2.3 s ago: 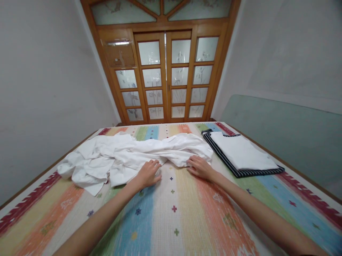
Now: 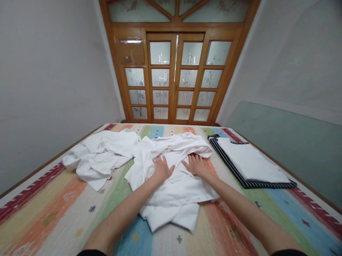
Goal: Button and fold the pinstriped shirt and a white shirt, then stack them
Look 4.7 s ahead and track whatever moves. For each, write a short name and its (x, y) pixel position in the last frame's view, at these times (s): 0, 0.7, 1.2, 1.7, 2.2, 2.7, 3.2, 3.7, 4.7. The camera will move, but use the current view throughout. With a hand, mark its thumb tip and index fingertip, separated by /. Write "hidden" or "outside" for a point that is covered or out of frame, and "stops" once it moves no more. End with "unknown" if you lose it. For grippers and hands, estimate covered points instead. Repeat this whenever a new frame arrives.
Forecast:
white button-up shirt: (172, 181) (178, 183) (174, 174) (176, 177) (174, 179) (177, 177) (179, 174) (183, 185) (178, 181)
left hand: (174, 166)/(163, 156) (181, 159)/(180, 157) (168, 153)/(166, 146) (170, 163)/(164, 155) (167, 159)/(162, 151) (165, 167)/(151, 157) unknown
right hand: (183, 162)/(189, 155) (185, 159)/(188, 154) (187, 155)/(188, 151) (186, 149)/(186, 149) (185, 172)/(183, 163) (194, 161)/(193, 154) (182, 149)/(180, 146) (182, 161)/(177, 156) (188, 149)/(186, 144)

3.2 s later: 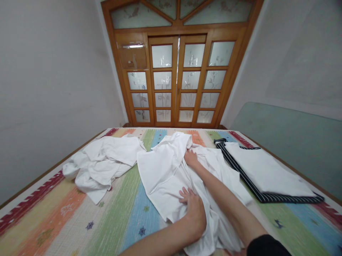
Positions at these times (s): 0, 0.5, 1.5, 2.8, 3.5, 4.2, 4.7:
white button-up shirt: (184, 182) (188, 196) (183, 191) (176, 190) (177, 194) stops
right hand: (186, 155)/(184, 152) (187, 168)/(181, 162) (193, 154)/(191, 149) (188, 157)/(186, 151) (188, 163)/(186, 156) stops

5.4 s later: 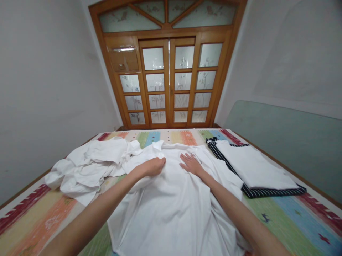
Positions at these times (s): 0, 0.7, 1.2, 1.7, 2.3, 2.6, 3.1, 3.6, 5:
white button-up shirt: (173, 197) (178, 195) (177, 198) (173, 198) (177, 200) (175, 198) (177, 194) (179, 194) (179, 186)
left hand: (163, 165)/(163, 166) (164, 195)/(159, 195) (136, 219)/(138, 205) (120, 200)/(120, 194) (182, 209)/(178, 211) (155, 162)/(151, 157) (150, 158)/(145, 153) (149, 158)/(144, 152) unknown
right hand: (180, 165)/(179, 157) (180, 165)/(179, 157) (177, 164)/(178, 156) (172, 161)/(175, 154) (175, 165)/(176, 156) (177, 165)/(177, 157) (181, 164)/(179, 157) (183, 162)/(182, 157) (171, 149)/(170, 145)

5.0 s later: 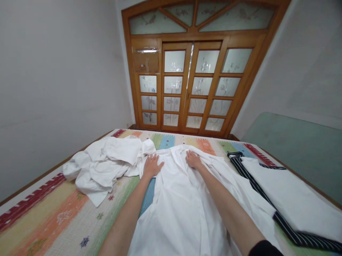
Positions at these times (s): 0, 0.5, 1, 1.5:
right hand: (187, 156)/(186, 152) (172, 158)/(173, 154) (194, 154)/(192, 155) (187, 157)/(186, 157)

